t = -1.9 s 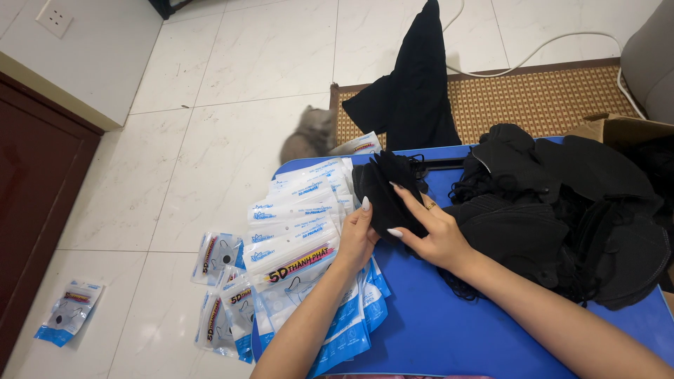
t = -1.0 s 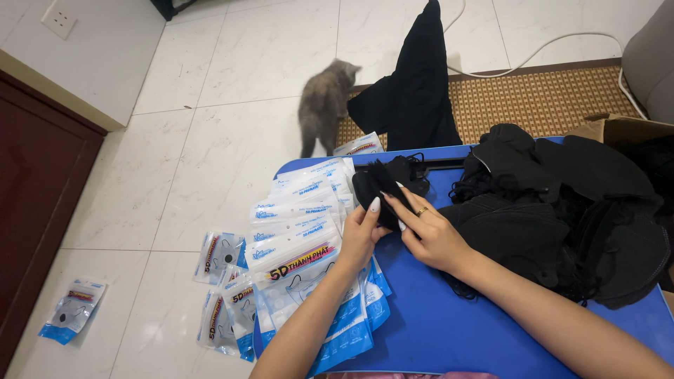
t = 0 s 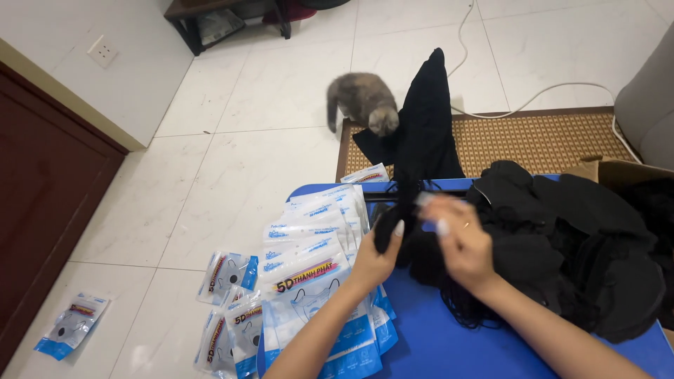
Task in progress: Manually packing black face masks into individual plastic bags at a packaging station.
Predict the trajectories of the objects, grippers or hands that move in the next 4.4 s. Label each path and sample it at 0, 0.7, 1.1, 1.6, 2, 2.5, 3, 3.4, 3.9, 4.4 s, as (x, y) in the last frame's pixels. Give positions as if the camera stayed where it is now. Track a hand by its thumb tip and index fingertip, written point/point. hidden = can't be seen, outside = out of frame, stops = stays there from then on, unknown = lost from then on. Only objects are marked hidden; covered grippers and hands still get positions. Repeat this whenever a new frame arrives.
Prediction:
stack of black face masks: (394, 224) (391, 232) (390, 232) (395, 232) (395, 234) (378, 223) (384, 223) (388, 219) (383, 215) (385, 221)
left hand: (404, 225)/(400, 204) (407, 250)/(396, 222) (400, 248)/(396, 221) (405, 249)/(396, 221) (400, 243)/(397, 222) (386, 234)/(384, 221) (380, 228)/(383, 217) (399, 237)/(393, 215) (388, 228)/(378, 212) (387, 227)/(386, 223)
right hand: (436, 228)/(425, 210) (380, 244)/(382, 218) (373, 252)/(383, 219) (375, 255)/(385, 218) (375, 256)/(388, 206) (389, 230)/(391, 198) (400, 224)/(404, 195) (377, 253)/(390, 203) (393, 231)/(395, 202) (397, 234)/(401, 207)

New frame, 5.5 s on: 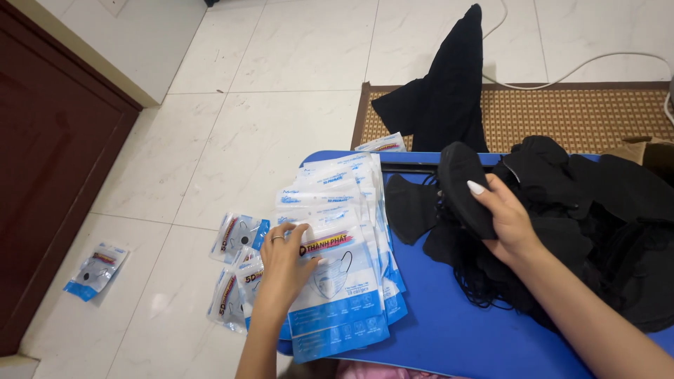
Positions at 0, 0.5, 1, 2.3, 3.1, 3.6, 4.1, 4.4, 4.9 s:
stack of black face masks: (467, 189) (476, 188) (490, 183) (451, 227) (464, 207) (466, 203) hidden hidden hidden
white and blue plastic mask bag: (333, 276) (333, 270) (297, 194) (409, 184) (430, 147) (418, 147) (444, 177) (452, 178) (455, 171)
left hand: (317, 261)/(308, 228) (311, 258)/(298, 227) (279, 209)/(274, 204) (413, 202)/(413, 204) (436, 190)/(437, 176) (446, 196)/(450, 179) (488, 244)/(492, 218) (440, 202)/(464, 182) (409, 174)/(432, 143)
right hand: (472, 181)/(470, 182) (483, 181)/(484, 184) (498, 176)/(500, 179) (457, 224)/(455, 200) (461, 215)/(488, 179) (471, 208)/(455, 174) (458, 198)/(447, 173) (467, 192)/(460, 174) (480, 172)/(472, 157)

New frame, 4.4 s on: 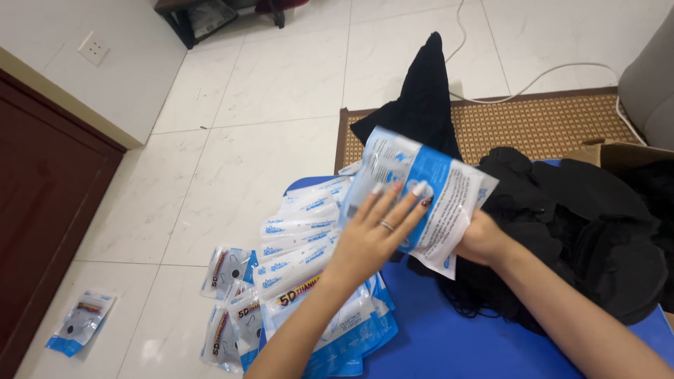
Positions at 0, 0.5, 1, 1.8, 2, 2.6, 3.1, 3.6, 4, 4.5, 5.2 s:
white and blue plastic mask bag: (416, 198) (415, 192) (391, 213) (89, 328) (188, 341) (206, 346) (235, 356) stops
thick bunch of black face masks: hidden hidden hidden (511, 267) (511, 267) (511, 267) (511, 267) (506, 258) (509, 264) (488, 211) (472, 175)
single black face mask: (390, 229) (390, 229) (390, 229) (390, 229) (390, 229) (391, 221) (401, 196) (392, 221) (391, 221) stops
left hand: (407, 222)/(426, 202) (377, 198)/(392, 168) (367, 210)/(373, 201) (100, 349)/(105, 330) (173, 354)/(183, 342) (239, 266)/(226, 241) (388, 213)/(357, 203) (382, 224)/(386, 214) (382, 226)/(384, 214) (377, 225)/(386, 217) (371, 221)/(385, 214)
right hand: (433, 210)/(424, 194) (439, 191)/(430, 178) (419, 227)/(416, 220) (525, 193)/(513, 175) (523, 197)/(508, 182) (397, 265)/(391, 229) (422, 233)/(410, 209) (503, 270)/(508, 227) (514, 275)/(521, 242) (522, 233)/(505, 203) (487, 196)/(492, 164)

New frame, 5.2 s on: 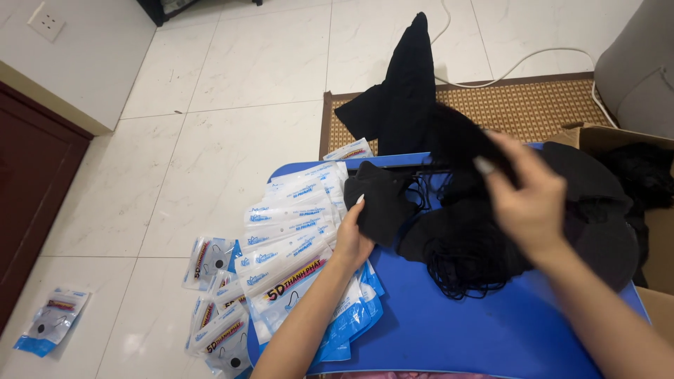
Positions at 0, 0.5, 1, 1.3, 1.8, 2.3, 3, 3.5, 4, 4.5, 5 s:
thick bunch of black face masks: (469, 147) (389, 196) (407, 200) (405, 201) (393, 209) (381, 190) (380, 193) stops
left hand: (361, 201)/(376, 194) (359, 198)/(375, 184) (412, 231)/(394, 182) (413, 228)/(399, 189) (401, 227)/(397, 201) (366, 205)/(373, 198) (373, 204)/(383, 193) (374, 210)/(383, 201) stops
right hand: (479, 171)/(485, 138) (395, 237)/(377, 216) (388, 230)/(412, 167) (382, 229)/(413, 166) (372, 228)/(380, 185) (381, 226)/(381, 190) (401, 209)/(391, 183) (393, 220)/(388, 195) (390, 225)/(391, 191) (408, 209)/(399, 184) (405, 216)/(406, 179)

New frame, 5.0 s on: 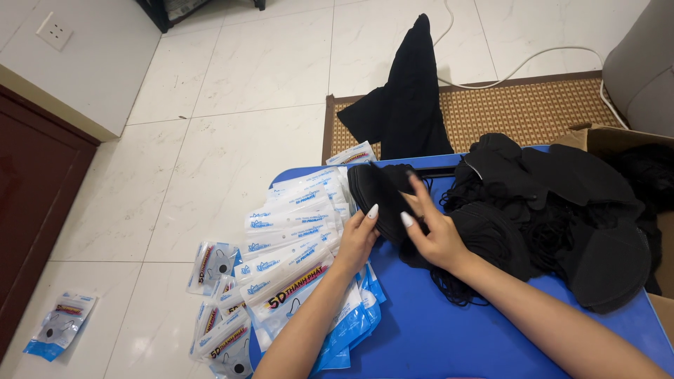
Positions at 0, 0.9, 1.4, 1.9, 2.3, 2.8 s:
right hand: (406, 217)/(406, 181) (403, 218)/(391, 197) (417, 211)/(416, 180) (389, 225)/(394, 186) (416, 209)/(409, 179) (388, 228)/(391, 187)

